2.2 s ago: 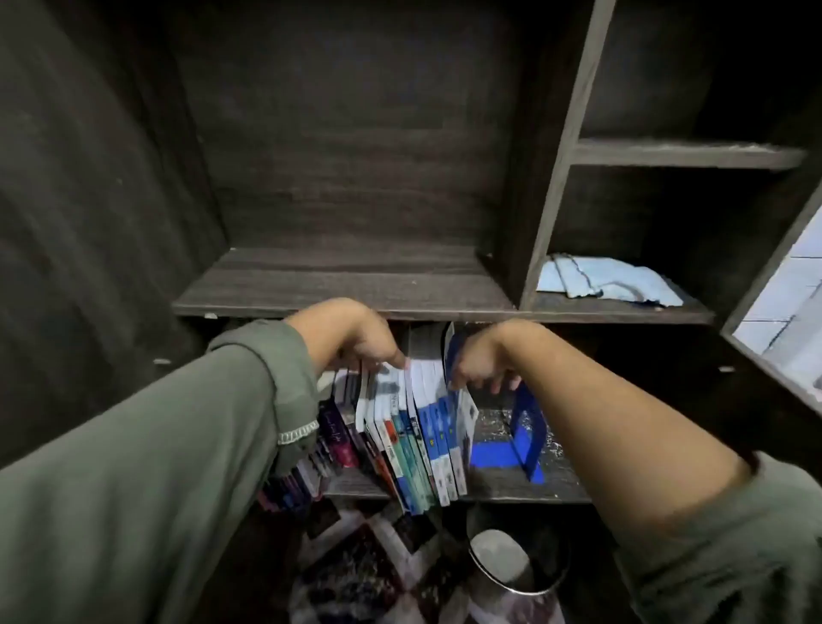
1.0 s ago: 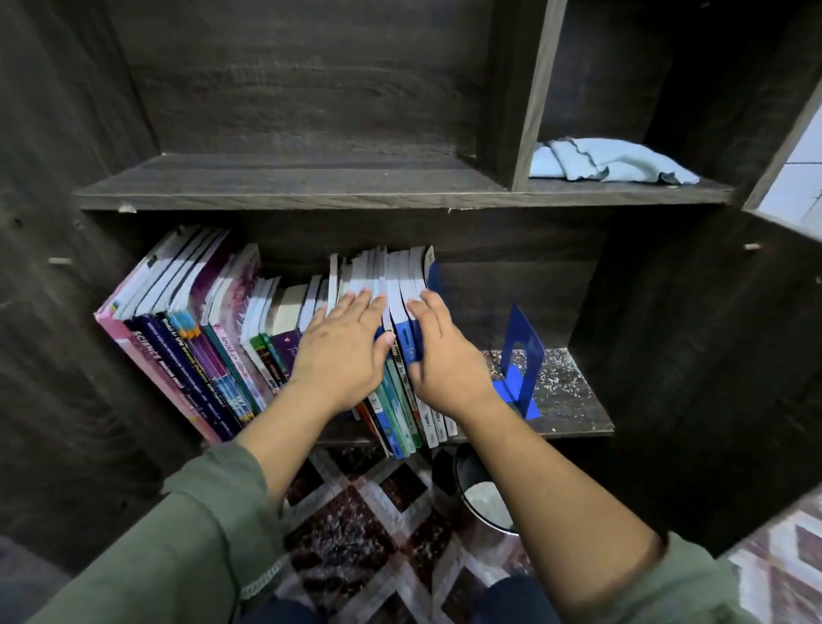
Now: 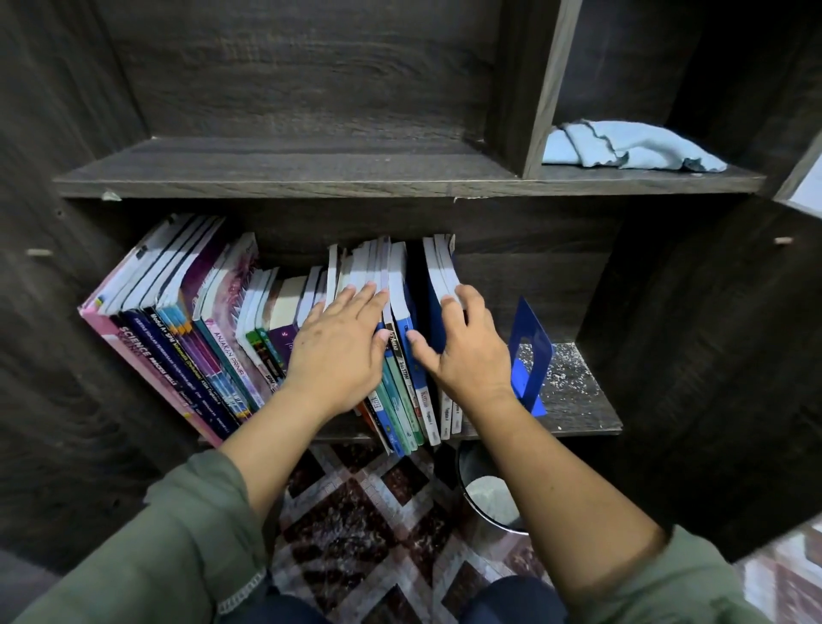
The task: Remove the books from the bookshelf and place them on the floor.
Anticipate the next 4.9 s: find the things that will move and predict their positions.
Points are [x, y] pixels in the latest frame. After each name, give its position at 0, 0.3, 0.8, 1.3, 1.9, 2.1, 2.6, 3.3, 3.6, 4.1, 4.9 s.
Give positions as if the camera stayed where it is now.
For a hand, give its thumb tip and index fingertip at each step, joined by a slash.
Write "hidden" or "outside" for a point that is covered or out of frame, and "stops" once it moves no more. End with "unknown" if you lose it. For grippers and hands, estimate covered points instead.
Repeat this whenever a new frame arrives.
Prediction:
bunch of blue Fokus textbooks: [433, 331] [428, 327] [433, 324] [468, 320] outside outside outside outside outside outside hidden
left hand: [386, 323]/[383, 280] [385, 324]/[382, 279] [383, 322]/[381, 279] [387, 332]/[379, 275] [614, 526]/[661, 514] outside outside outside/[710, 599] [659, 590]/[652, 589] outside [360, 367]/[339, 295]
right hand: [413, 327]/[444, 305] [413, 328]/[436, 304] [415, 365]/[466, 332] [460, 358]/[495, 338] outside/[706, 561] outside outside outside outside outside [484, 390]/[479, 362]

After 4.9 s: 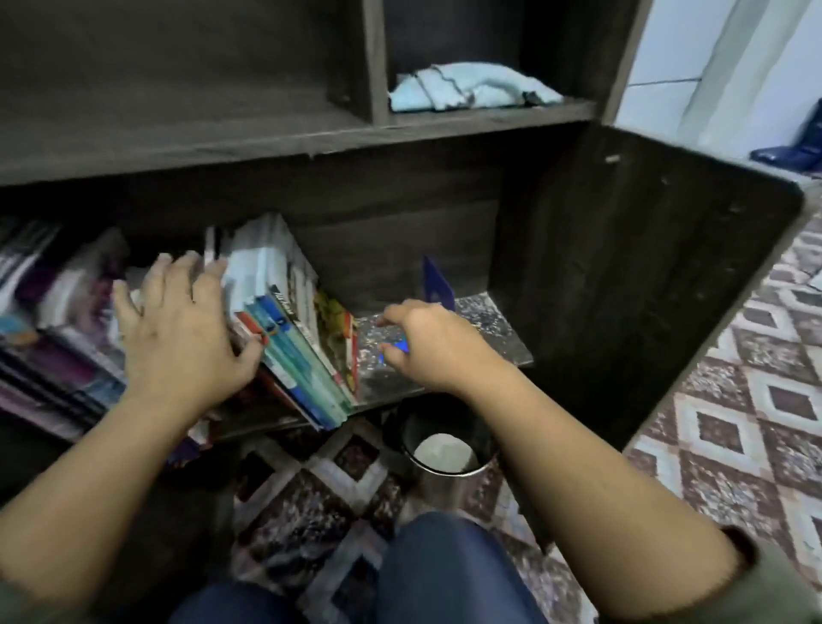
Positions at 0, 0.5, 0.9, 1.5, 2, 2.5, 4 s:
bunch of green and teal textbooks: [306, 332] [306, 332] [306, 332] [295, 331] [302, 324] [283, 330] [475, 385]
left hand: [254, 346]/[216, 275] [251, 335]/[211, 269] [252, 334]/[232, 272] [242, 342]/[231, 270] [241, 347]/[229, 271] [246, 344]/[229, 270] [419, 322]/[417, 330]
right hand: [383, 344]/[377, 319] [294, 334]/[255, 275] [297, 333]/[267, 277] [293, 327]/[258, 285] [291, 319]/[300, 285] [263, 321]/[253, 285] [458, 412]/[472, 361]

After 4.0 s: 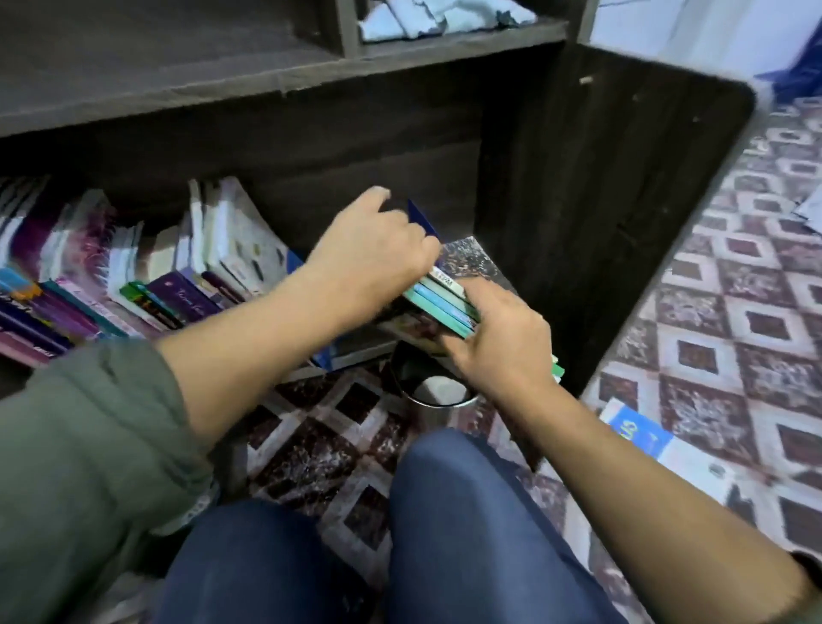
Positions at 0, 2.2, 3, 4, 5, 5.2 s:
bunch of green and teal textbooks: [450, 302] [662, 447] [572, 427] stops
bunch of textbooks with orange cover: [250, 264] [250, 264] [250, 264] [243, 277] [290, 261] [314, 248]
left hand: [396, 251]/[395, 259] [594, 430]/[587, 441] [229, 306]/[181, 220] [225, 298]/[174, 225] [315, 323]/[275, 266] [346, 313]/[293, 273]
right hand: [439, 335]/[451, 288] [616, 482]/[634, 449] [335, 315]/[328, 285] [255, 271]/[201, 222] [279, 224]/[279, 233] [316, 226]/[304, 233]

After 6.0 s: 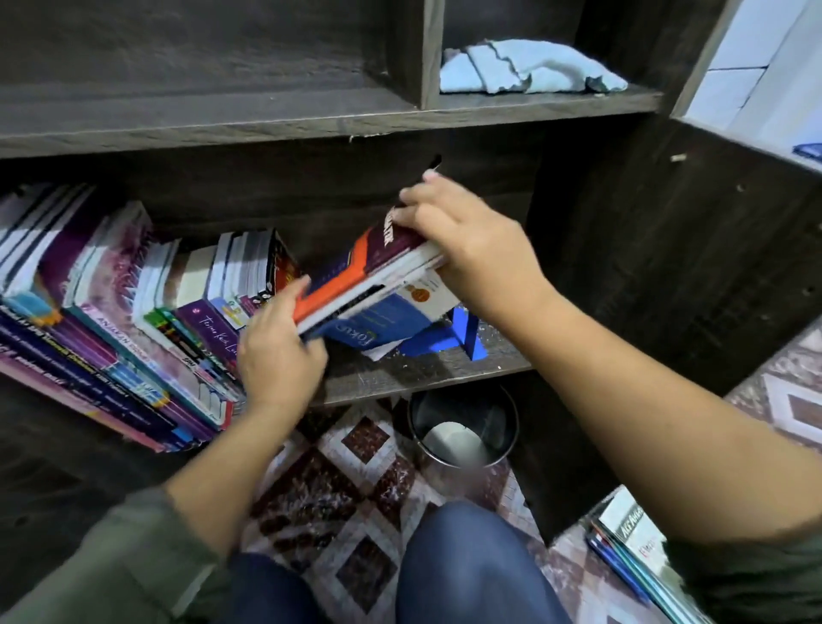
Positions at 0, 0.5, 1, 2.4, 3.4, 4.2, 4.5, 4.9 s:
bunch of textbooks with orange cover: [379, 283] [491, 456] [717, 622] [730, 536] [612, 499] stops
bunch of small comic books: [270, 277] [270, 277] [270, 277] [270, 277] [270, 277] [270, 277] [270, 277] [280, 290]
left hand: [311, 337]/[302, 276] [437, 386]/[457, 355] [636, 526]/[652, 486] [626, 501]/[631, 506] [218, 346]/[188, 278] [98, 284]/[41, 257] [99, 298]/[50, 284] [95, 295]/[52, 287]
right hand: [420, 232]/[401, 212] [485, 417]/[492, 369] [669, 614]/[683, 587] [659, 587]/[683, 550] [299, 354]/[295, 327] [264, 324]/[233, 269] [263, 329]/[233, 268] [253, 337]/[230, 269]

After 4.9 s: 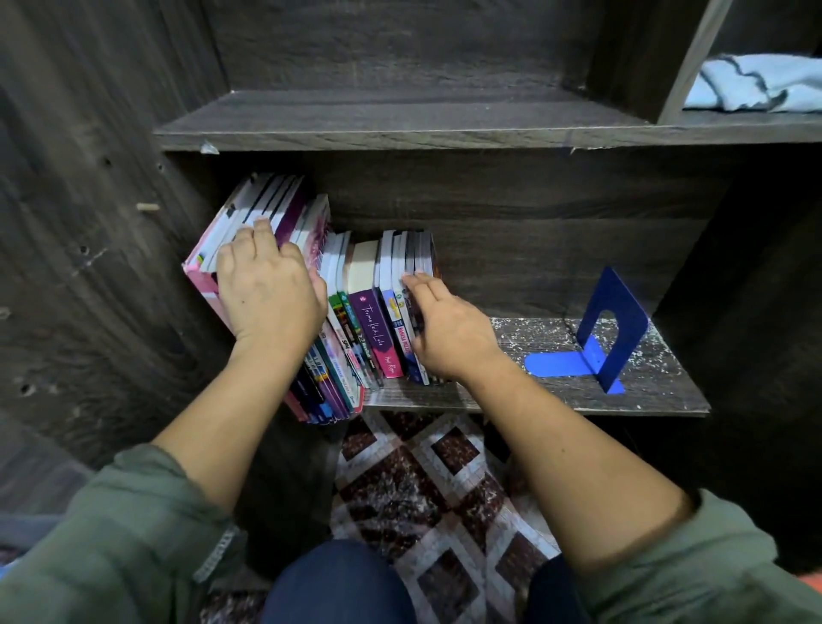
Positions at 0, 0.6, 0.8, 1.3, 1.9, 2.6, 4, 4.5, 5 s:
bunch of small comic books: [421, 289] [428, 296] [441, 312] [454, 311] [503, 302] [752, 623] outside outside outside
left hand: [302, 272]/[270, 261] [301, 273]/[271, 262] [301, 275]/[272, 264] [410, 333]/[406, 265] [494, 385]/[466, 287] outside outside/[809, 606] unknown
right hand: [414, 331]/[405, 264] [437, 323]/[416, 274] [447, 298]/[427, 278] [460, 318]/[446, 294] [563, 300]/[558, 292] outside outside outside outside

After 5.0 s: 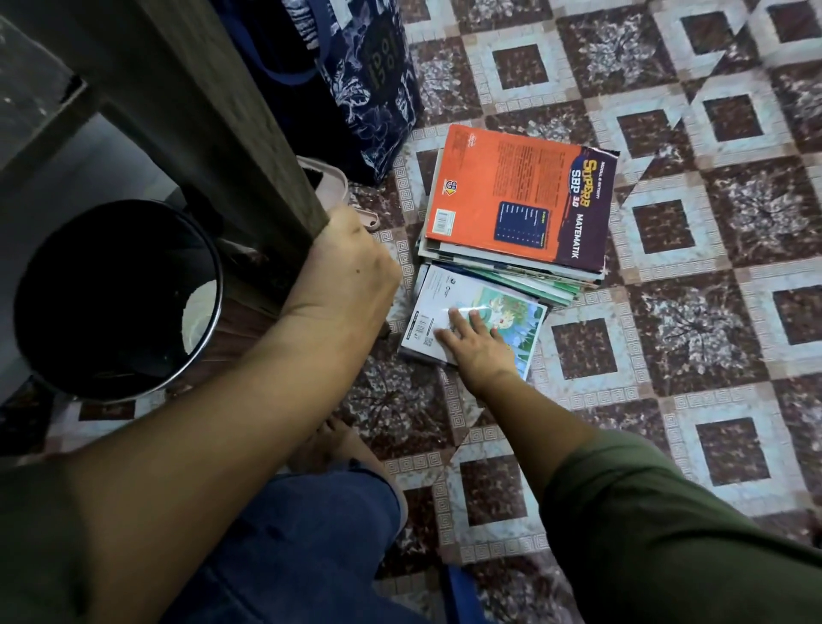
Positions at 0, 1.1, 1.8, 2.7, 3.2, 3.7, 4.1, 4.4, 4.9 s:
bunch of small comic books: [474, 323] hidden hidden hidden hidden hidden hidden outside outside

